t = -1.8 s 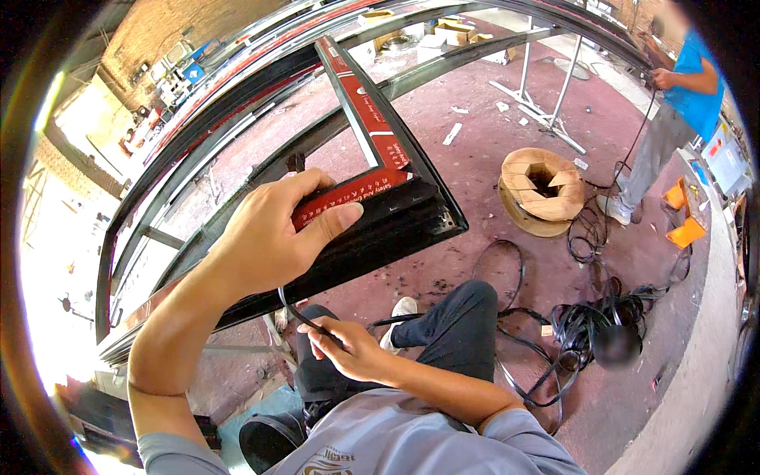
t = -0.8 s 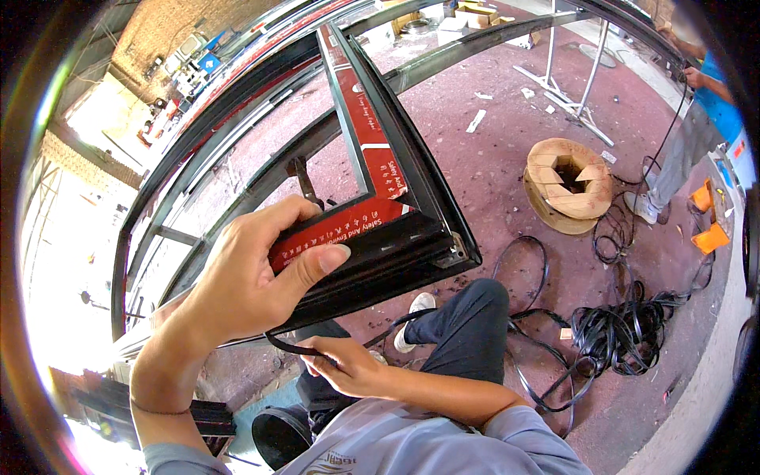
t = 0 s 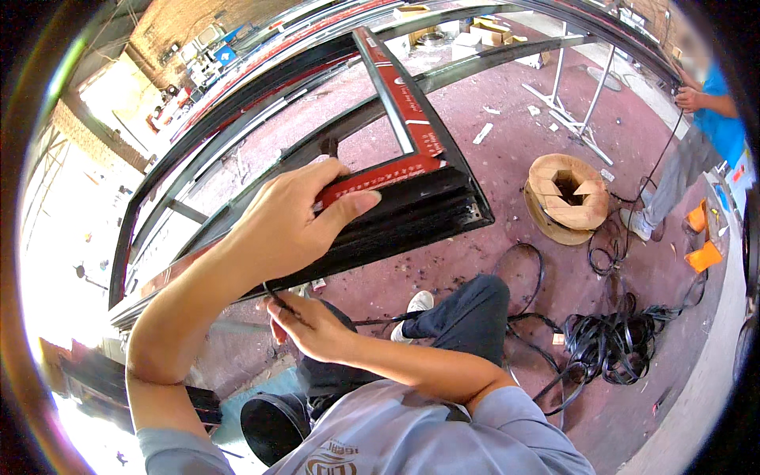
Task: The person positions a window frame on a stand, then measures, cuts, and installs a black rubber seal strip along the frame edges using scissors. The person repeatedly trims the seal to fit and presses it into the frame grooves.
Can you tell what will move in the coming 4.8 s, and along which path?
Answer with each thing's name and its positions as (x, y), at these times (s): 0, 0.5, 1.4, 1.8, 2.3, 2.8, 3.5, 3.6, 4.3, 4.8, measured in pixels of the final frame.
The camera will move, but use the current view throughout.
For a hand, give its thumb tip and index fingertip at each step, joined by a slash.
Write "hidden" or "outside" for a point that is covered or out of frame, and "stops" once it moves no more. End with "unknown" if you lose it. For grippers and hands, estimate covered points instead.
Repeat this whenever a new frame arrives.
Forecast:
black window frame with red tape: (315, 226) (280, 239) (261, 257) (259, 256) (254, 259) (252, 260) (239, 268) (238, 271) (227, 268) (207, 282)
black rubber seal strip: (283, 304) (266, 294) (278, 303) (294, 319) (228, 322) (227, 316) (221, 310) (221, 310) (208, 320) (214, 303)
left hand: (369, 201)/(343, 188) (353, 206)/(325, 189) (309, 221)/(292, 208) (304, 220)/(290, 203) (276, 240)/(265, 221) (248, 250)/(241, 238) (238, 254)/(229, 241) (229, 258)/(223, 245) (191, 264)/(190, 240) (314, 379)/(305, 349)
right hand: (271, 307)/(266, 315) (252, 308)/(243, 314) (256, 316)/(252, 311) (313, 342)/(310, 339) (235, 329)/(244, 338) (234, 324)/(239, 329) (225, 321)/(228, 326) (226, 320)/(229, 326) (204, 329)/(208, 335) (177, 339)/(174, 345)

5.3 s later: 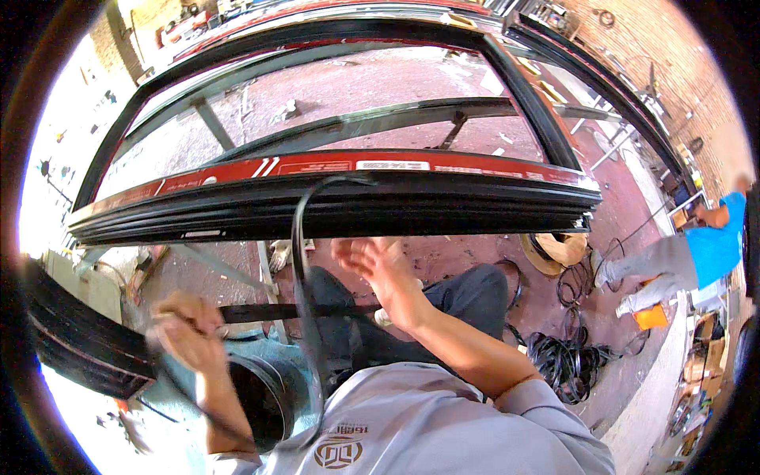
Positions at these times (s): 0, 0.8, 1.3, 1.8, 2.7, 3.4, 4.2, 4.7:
black window frame with red tape: (332, 196) (351, 151) (322, 146) stops
black rubber seal strip: (303, 327) (316, 245) (303, 246) (315, 285) (368, 280) (455, 247) (415, 275) (381, 292)
left hand: (167, 315)/(189, 316) (195, 254)/(210, 285) (202, 293)/(220, 318) (300, 318)/(282, 296) (101, 348)/(102, 344) (355, 303)/(340, 272) (364, 295)/(370, 290) (349, 305)/(355, 297)
right hand: (392, 253)/(352, 231) (539, 129)/(507, 116) (352, 262)/(334, 258) (320, 273)/(292, 286) (631, 174)/(619, 170) (642, 153)/(629, 145) (436, 272)/(418, 282) (435, 262)/(419, 273)

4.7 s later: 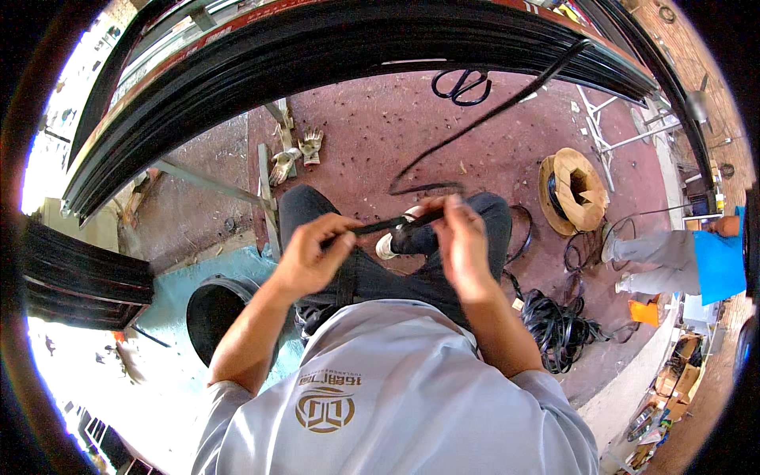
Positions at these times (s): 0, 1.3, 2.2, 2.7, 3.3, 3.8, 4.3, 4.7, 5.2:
black rubber seal strip: (386, 224) (325, 179) (277, 156) (274, 162) (149, 204) (227, 58) (138, 114) (139, 113) (144, 105)
left hand: (346, 236)/(354, 226) (260, 216)/(278, 236) unknown
right hand: (456, 199)/(434, 207) (351, 262)/(346, 236) (530, 127)/(517, 132) (497, 88)/(503, 62) outside outside (476, 4)/outside (426, 5)/outside (418, 6)/outside

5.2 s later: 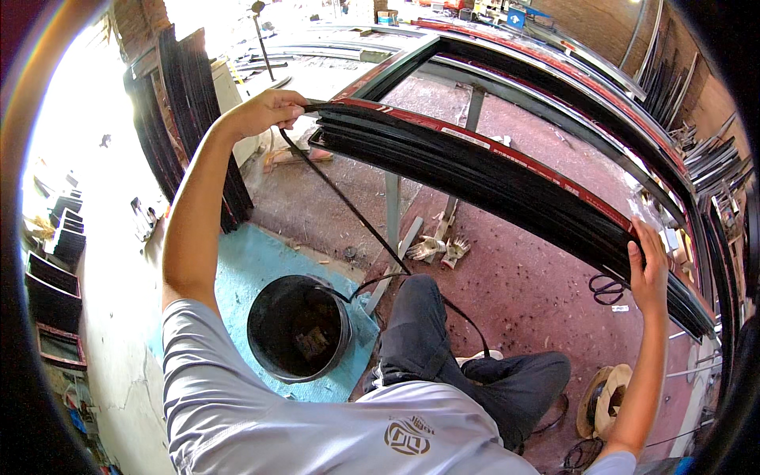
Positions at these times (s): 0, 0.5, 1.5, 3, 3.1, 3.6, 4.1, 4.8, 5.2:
black rubber seal strip: (487, 154) (536, 181) (478, 153) (454, 210) (465, 295) (537, 326) (548, 320) (554, 323) (567, 325)
scissors with dark blue handles: (607, 289) (607, 289) (599, 288) (508, 352) (487, 363) (488, 373) (496, 378) (497, 383) (535, 366)
left hand: (305, 110)/(308, 111) (301, 94)/(296, 100) (315, 102)/(309, 106) (339, 151)/(340, 152) (396, 240)/(398, 241) (478, 321)/(487, 316) (487, 332)/(496, 327) (481, 342)/(501, 330) (479, 336)/(485, 334)
right hand: (635, 243)/(637, 220) (626, 241)/(634, 219) (601, 283)/(611, 282) (505, 345)/(498, 350) (492, 360)/(476, 366) (474, 384)/(480, 395) (482, 387)/(487, 402) (478, 396)/(489, 407) (524, 371)/(509, 384)

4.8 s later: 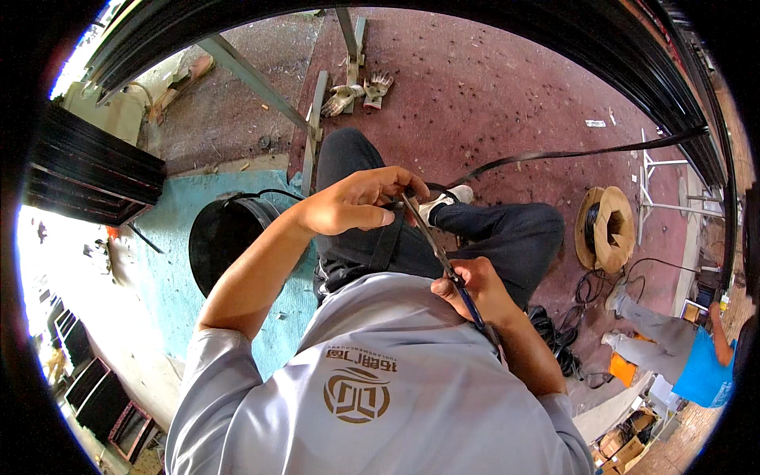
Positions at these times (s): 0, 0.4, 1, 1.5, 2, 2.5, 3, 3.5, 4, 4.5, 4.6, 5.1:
black rubber seal strip: (511, 159) (535, 157) (571, 183) (578, 182) (571, 199) (570, 184) (564, 168) (563, 173) (566, 177) (569, 180) (569, 180) (566, 191)
scissors with dark blue handles: (445, 264) (495, 229) (543, 245) (553, 267) (542, 266) (512, 266) (510, 263) (507, 265) (507, 271) (504, 271) (504, 271) (499, 277)
left hand: (395, 215)/(428, 184) (402, 198)/(411, 193) (475, 201)/(487, 183) (512, 184)/(522, 183) (504, 183)/(521, 196) (493, 180)/(489, 189) (488, 183)/(481, 190) (488, 187)/(480, 194) (491, 193)/(481, 198) unknown
right hand: (427, 285)/(451, 292) (481, 241)/(470, 254) (515, 250)/(506, 259) (523, 275)/(515, 286) (515, 284)/(506, 291) (498, 290)/(494, 295) (496, 288)/(495, 295) (496, 290)/(495, 297) (493, 293)/(493, 303) (496, 289)/(489, 304) (496, 289)/(489, 307) (494, 293)/(480, 310)

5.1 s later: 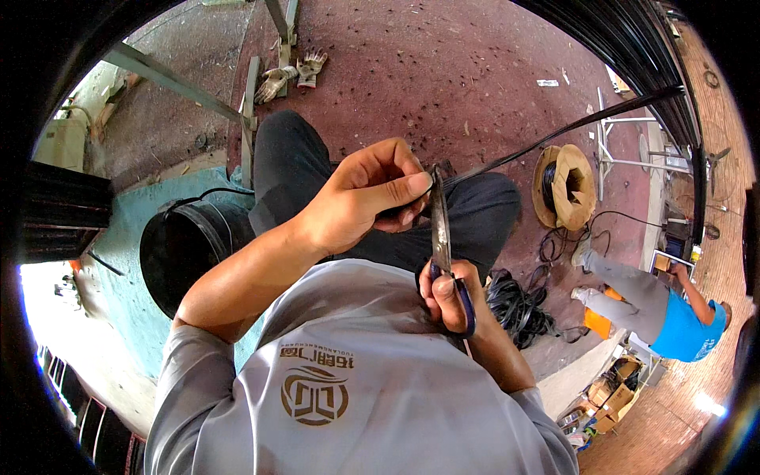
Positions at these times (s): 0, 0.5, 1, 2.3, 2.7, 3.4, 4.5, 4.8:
black rubber seal strip: (511, 157) (484, 163) (474, 175) (508, 144) (536, 115) (548, 113) (563, 121) (560, 121)
scissors with dark blue handles: (443, 259) (490, 230) (521, 200) (478, 176) (457, 89) (463, 52) (530, 50) (535, 53)
left hand: (421, 174)/(411, 180) (409, 172)/(405, 183) (423, 209)/(414, 212) (376, 176)/(371, 167) (357, 195)/(359, 186) (336, 184)/(330, 174) (362, 199)/(356, 188) (367, 199)/(362, 189)
right hand: (436, 280)/(428, 295) (453, 237)/(437, 250) (462, 199)/(449, 202) (422, 192)/(422, 203) (414, 132)/(432, 137) (426, 67)/(451, 58) (480, 36)/(502, 32) (493, 43)/(517, 40)

